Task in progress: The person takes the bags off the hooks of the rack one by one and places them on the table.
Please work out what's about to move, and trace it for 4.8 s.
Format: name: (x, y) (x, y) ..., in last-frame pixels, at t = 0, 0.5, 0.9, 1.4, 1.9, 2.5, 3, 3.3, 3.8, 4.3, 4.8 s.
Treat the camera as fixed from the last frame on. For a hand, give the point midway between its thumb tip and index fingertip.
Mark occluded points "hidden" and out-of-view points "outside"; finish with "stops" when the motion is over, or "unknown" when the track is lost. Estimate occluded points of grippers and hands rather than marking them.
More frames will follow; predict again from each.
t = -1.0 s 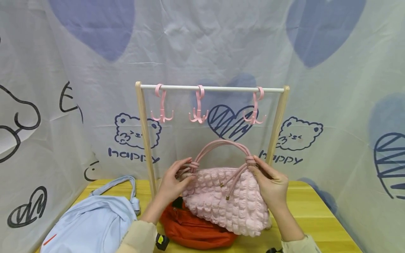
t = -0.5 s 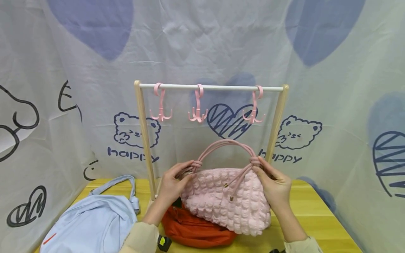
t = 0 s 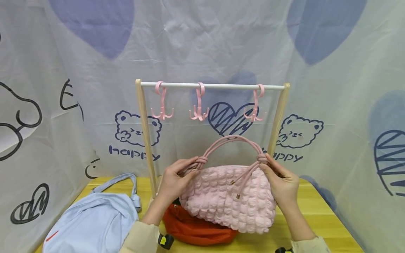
pink quilted handbag: (230, 197) (237, 196) (249, 198) (265, 205) (282, 210) (310, 217) (320, 222) (320, 223) (313, 225) (309, 227) (307, 228)
left hand: (197, 163) (206, 162) (218, 164) (234, 169) (253, 175) (273, 185) (281, 191) (278, 189) (272, 191) (268, 195) (267, 196)
right hand: (260, 159) (269, 157) (280, 159) (295, 164) (310, 169) (325, 169) (327, 174) (325, 176) (319, 180) (314, 184) (312, 186)

